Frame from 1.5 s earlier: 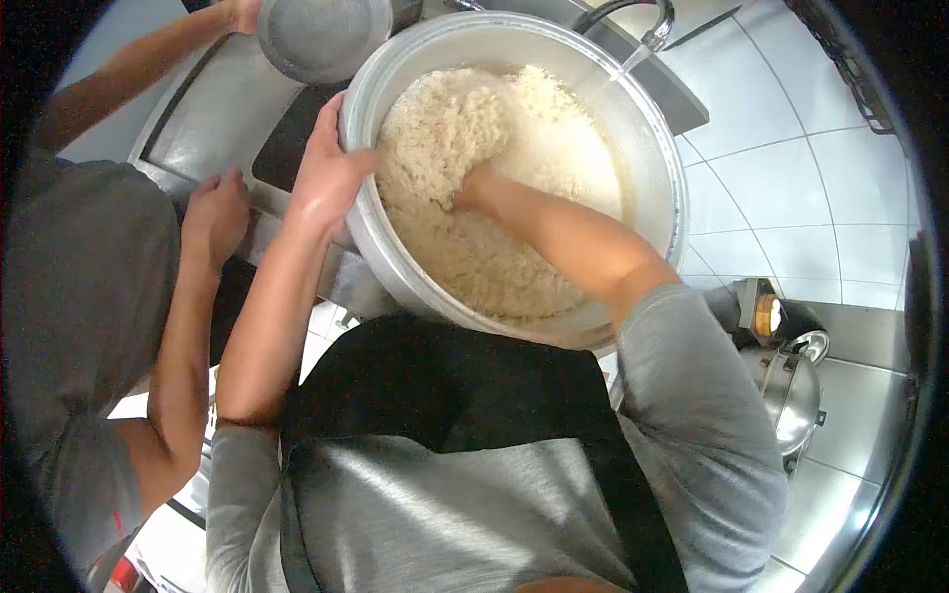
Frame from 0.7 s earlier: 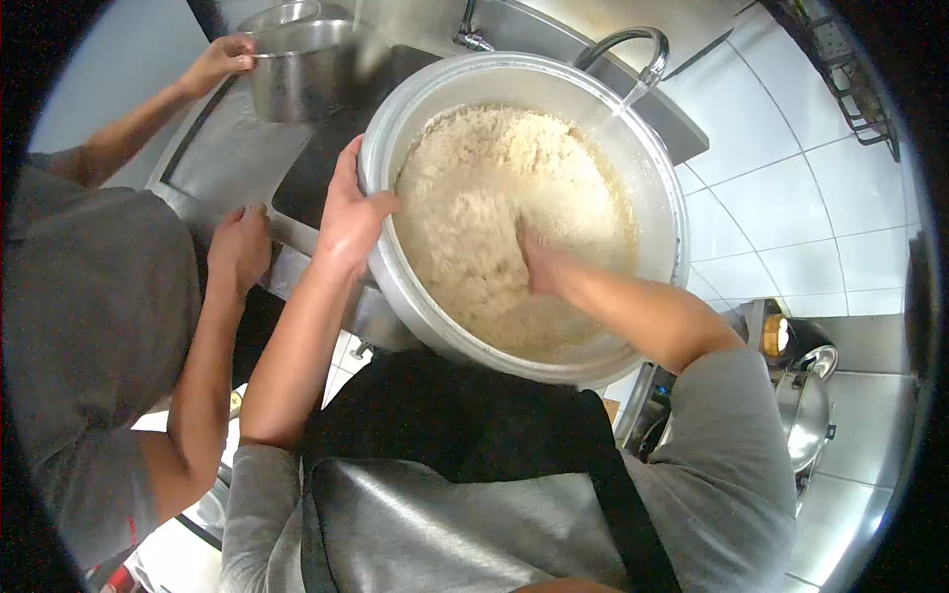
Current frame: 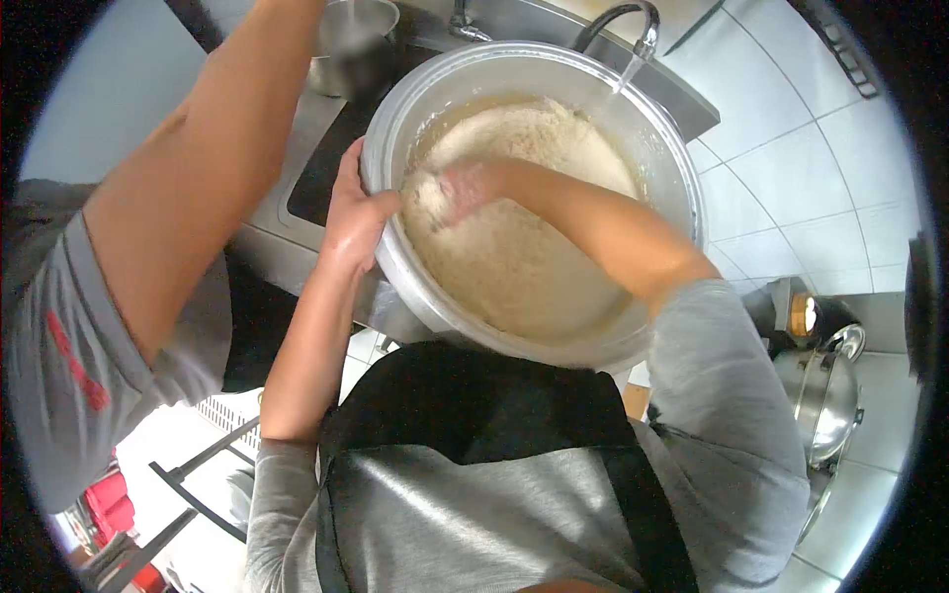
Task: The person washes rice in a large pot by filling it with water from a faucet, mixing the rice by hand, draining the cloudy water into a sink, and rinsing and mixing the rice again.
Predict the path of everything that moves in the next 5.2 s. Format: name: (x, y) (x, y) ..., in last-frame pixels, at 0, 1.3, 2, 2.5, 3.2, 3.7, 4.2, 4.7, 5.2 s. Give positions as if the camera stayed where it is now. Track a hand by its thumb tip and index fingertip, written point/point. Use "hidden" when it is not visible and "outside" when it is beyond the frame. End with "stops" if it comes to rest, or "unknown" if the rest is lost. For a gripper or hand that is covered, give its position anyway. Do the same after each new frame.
large metal rice pot: (531, 208) (538, 212) (550, 205) (549, 223) (544, 221) (546, 211) (534, 223) stops
left hand: (399, 198)/(375, 139) (403, 208)/(374, 149) (405, 214)/(376, 148) (411, 223)/(369, 157) (408, 212)/(350, 164) (409, 224)/(371, 159) stops
right hand: (444, 234)/(444, 202) (580, 237)/(579, 235) (510, 120)/(531, 109) (539, 244)/(511, 196) (550, 146)/(550, 146) (480, 98)/(478, 98) (569, 288)/(533, 255) (508, 267)/(509, 249) (577, 192)/(588, 180)

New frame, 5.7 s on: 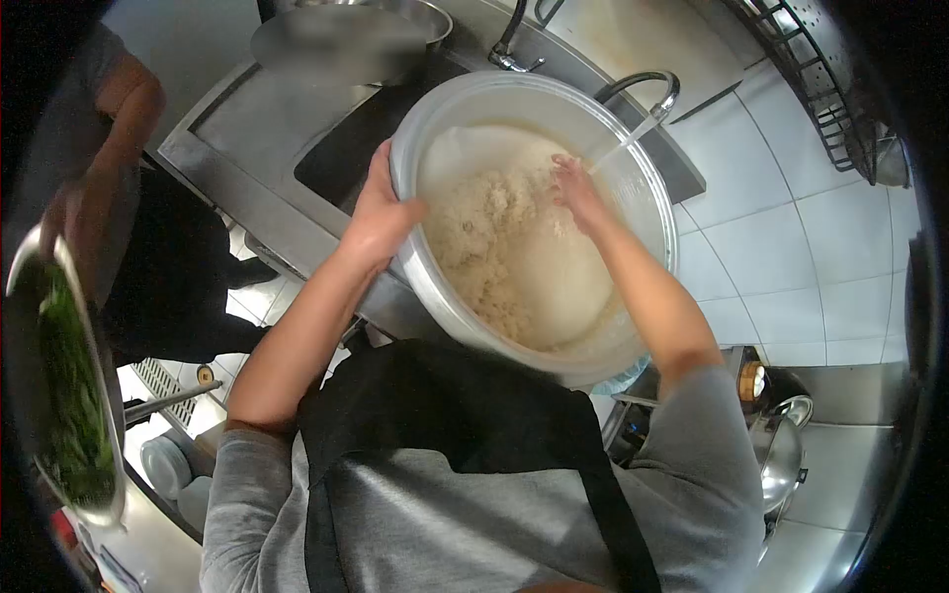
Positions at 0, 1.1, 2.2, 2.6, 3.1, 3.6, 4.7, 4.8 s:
large metal rice pot: (532, 227) (535, 215) (529, 213) (519, 212) stops
left hand: (428, 208)/(401, 141) (425, 209)/(402, 141) (426, 216)/(401, 146) (428, 220)/(399, 145) (430, 168)/(421, 126) (421, 178)/(413, 127) stops
right hand: (554, 165)/(551, 159) (491, 293)/(491, 277) (523, 191)/(504, 200) (475, 157)/(487, 153) (533, 330)/(508, 292) (497, 200)/(503, 195) (534, 139)/(541, 132) (497, 139)/(510, 135)

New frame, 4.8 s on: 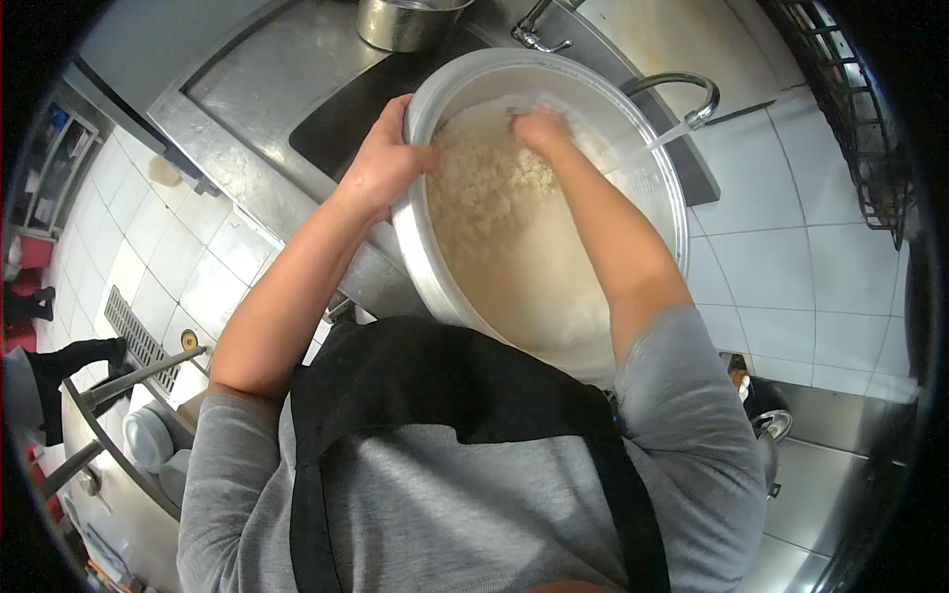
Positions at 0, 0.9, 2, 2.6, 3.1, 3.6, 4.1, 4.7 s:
right hand: (513, 120)/(527, 117) (460, 255)/(464, 231) (547, 165)/(535, 167) (547, 264)/(532, 230) (471, 258)/(471, 244) (579, 234)/(574, 240) (518, 193)/(499, 194) (499, 214)/(485, 186)

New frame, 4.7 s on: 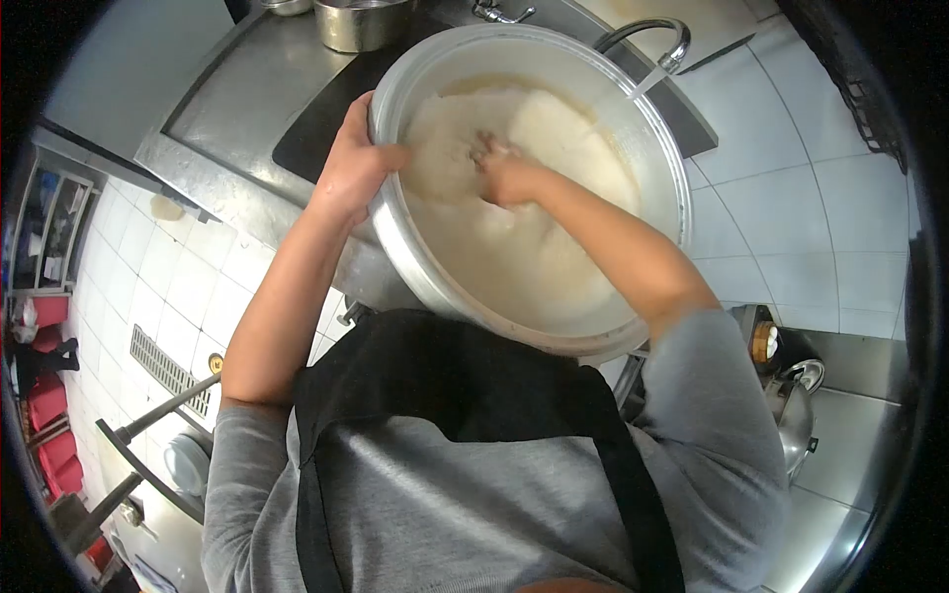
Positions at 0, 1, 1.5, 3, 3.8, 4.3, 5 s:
large metal rice pot: (529, 191) (517, 187) (526, 190) (514, 169) (346, 156) (334, 150) (360, 148)
left hand: (405, 155)/(388, 97) (404, 156)/(386, 96) (402, 156)/(382, 102) (304, 73)/(302, 56) (111, 65)/(120, 44) (138, 31)/(148, 15) (165, 5)/outside
right hand: (490, 192)/(472, 166) (578, 224)/(579, 218) (516, 215)/(524, 204) (661, 169)/(641, 174) (529, 126)/(506, 138) (503, 139)/(488, 150) (517, 150)/(507, 159)

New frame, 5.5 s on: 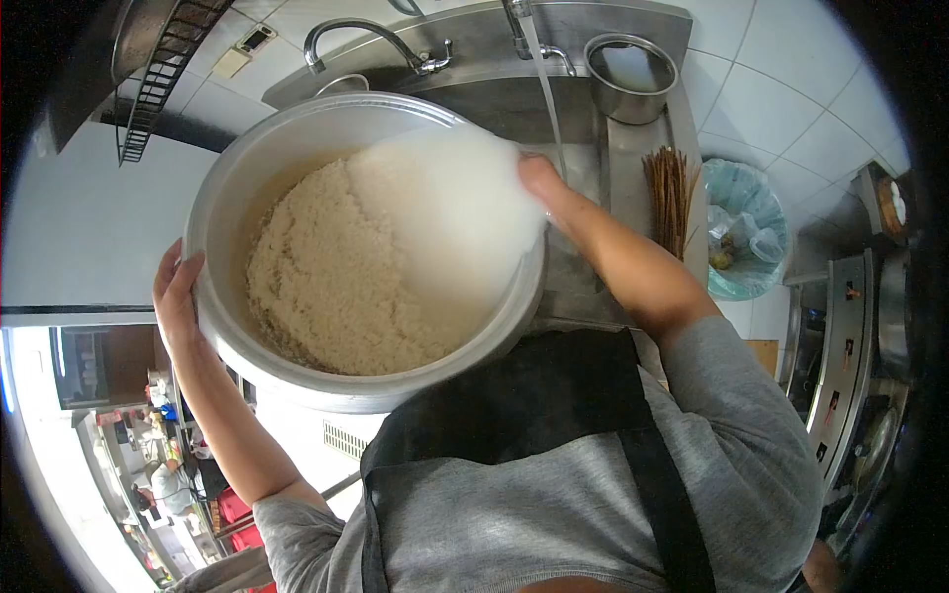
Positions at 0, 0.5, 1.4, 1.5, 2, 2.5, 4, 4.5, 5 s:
large metal rice pot: (363, 252) (366, 251) (369, 251) (369, 251) (370, 250) (370, 249) (371, 247) (370, 248) (432, 225)
left hand: (194, 255)/(191, 238) (194, 248)/(191, 231) (194, 250)/(191, 232) (195, 248)/(191, 232) (194, 247)/(189, 230) (195, 246)/(189, 227) (198, 235)/(192, 217) (197, 236)/(191, 214) (285, 267)/(270, 254)
right hand: (509, 162)/(503, 175) (511, 160)/(503, 175) (520, 160)/(506, 169) (519, 159)/(505, 170) (524, 158)/(514, 173) (524, 160)/(510, 170) (525, 168)/(507, 175) (523, 168)/(504, 175) (616, 97)/(596, 104)

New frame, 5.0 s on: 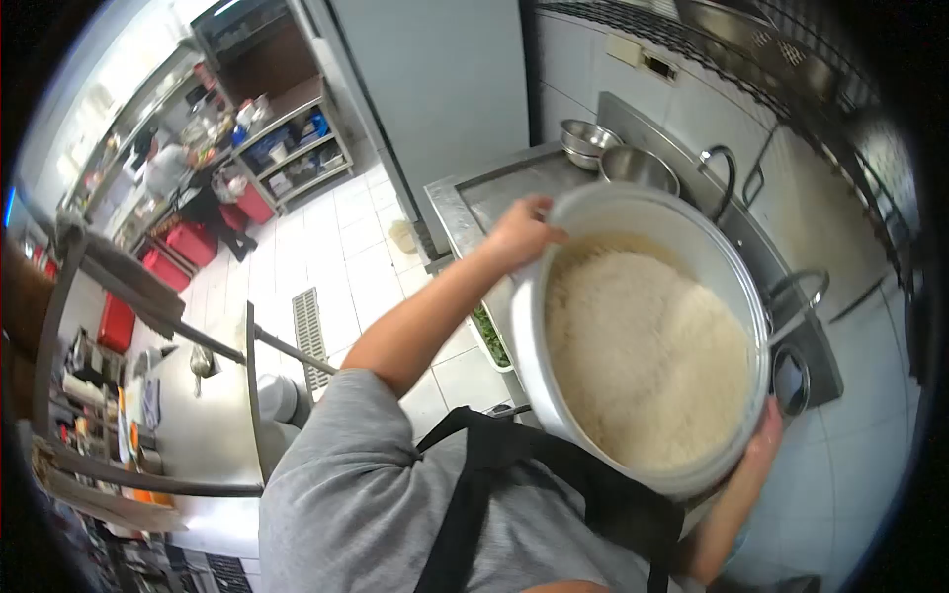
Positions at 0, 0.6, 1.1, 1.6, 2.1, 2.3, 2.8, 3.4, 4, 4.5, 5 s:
large metal rice pot: (642, 339) (697, 383) (685, 383) (681, 374) (680, 375) (680, 374) (680, 375) (682, 379) (688, 391) (686, 384) (684, 376)
left hand: (567, 239)/(553, 208) (630, 297)/(623, 264) (618, 315)/(611, 276) (615, 315)/(607, 271) (615, 316)/(607, 272) (615, 316)/(607, 273) (614, 316)/(608, 272) (621, 323)/(614, 279) (623, 326)/(624, 284) stops
right hand: (773, 397)/(760, 387) (796, 444)/(782, 434) (763, 336)/(756, 342) (752, 344)/(750, 334) (740, 350)/(737, 337) (739, 351)/(736, 338) (737, 348)/(736, 336) (766, 326)/(760, 328) (786, 404)/(781, 415) (665, 391)/(699, 368) (736, 421)/(748, 403)

